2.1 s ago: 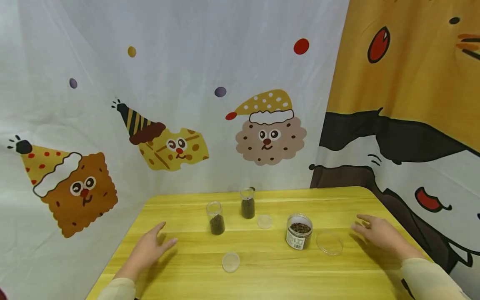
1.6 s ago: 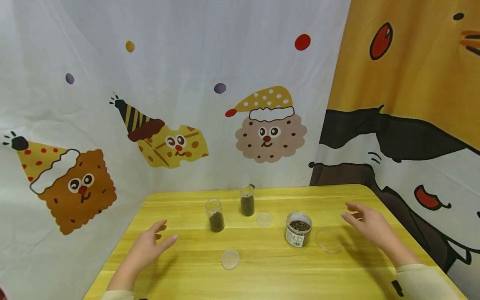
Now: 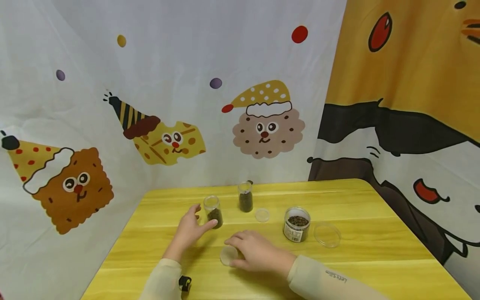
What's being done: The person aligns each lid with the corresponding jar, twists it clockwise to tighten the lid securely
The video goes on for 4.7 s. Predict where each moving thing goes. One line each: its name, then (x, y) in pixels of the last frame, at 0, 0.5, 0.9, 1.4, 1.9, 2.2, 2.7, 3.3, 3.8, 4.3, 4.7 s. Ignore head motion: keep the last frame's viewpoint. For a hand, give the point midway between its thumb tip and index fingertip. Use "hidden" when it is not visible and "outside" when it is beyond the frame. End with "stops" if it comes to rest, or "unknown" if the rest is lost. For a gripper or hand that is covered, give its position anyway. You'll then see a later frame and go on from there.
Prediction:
small clear jar with dark contents: (213, 212) (213, 212) (213, 212) (213, 211) (221, 216) (231, 221) (235, 224) (237, 227) stops
small translucent round lid: (229, 255) (228, 256) (226, 256) (234, 251) (256, 211) (250, 207) (243, 214) (244, 220) stops
left hand: (208, 212) (215, 212) (218, 212) (220, 212) (228, 217) (236, 222) (239, 226) (240, 229) (237, 232) stops
right hand: (228, 254) (226, 262) (224, 264) (232, 252) (252, 209) (250, 204) (241, 208) (238, 223) stops

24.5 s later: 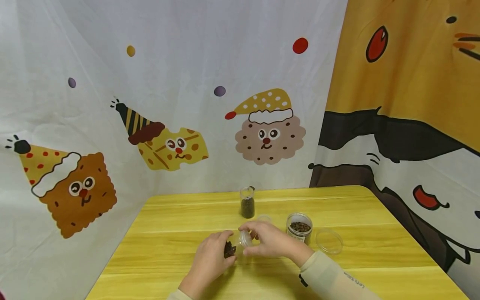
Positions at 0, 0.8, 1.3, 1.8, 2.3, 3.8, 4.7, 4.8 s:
small clear jar with dark contents: (236, 243) (236, 243) (236, 243) (236, 244) (236, 245) (238, 245) (230, 239) (227, 237)
small translucent round lid: (245, 238) (245, 239) (245, 238) (245, 239) (245, 238) (246, 236) (234, 231) (231, 228)
right hand: (241, 241) (241, 241) (240, 240) (240, 241) (241, 242) (242, 239) (237, 229) (238, 231)

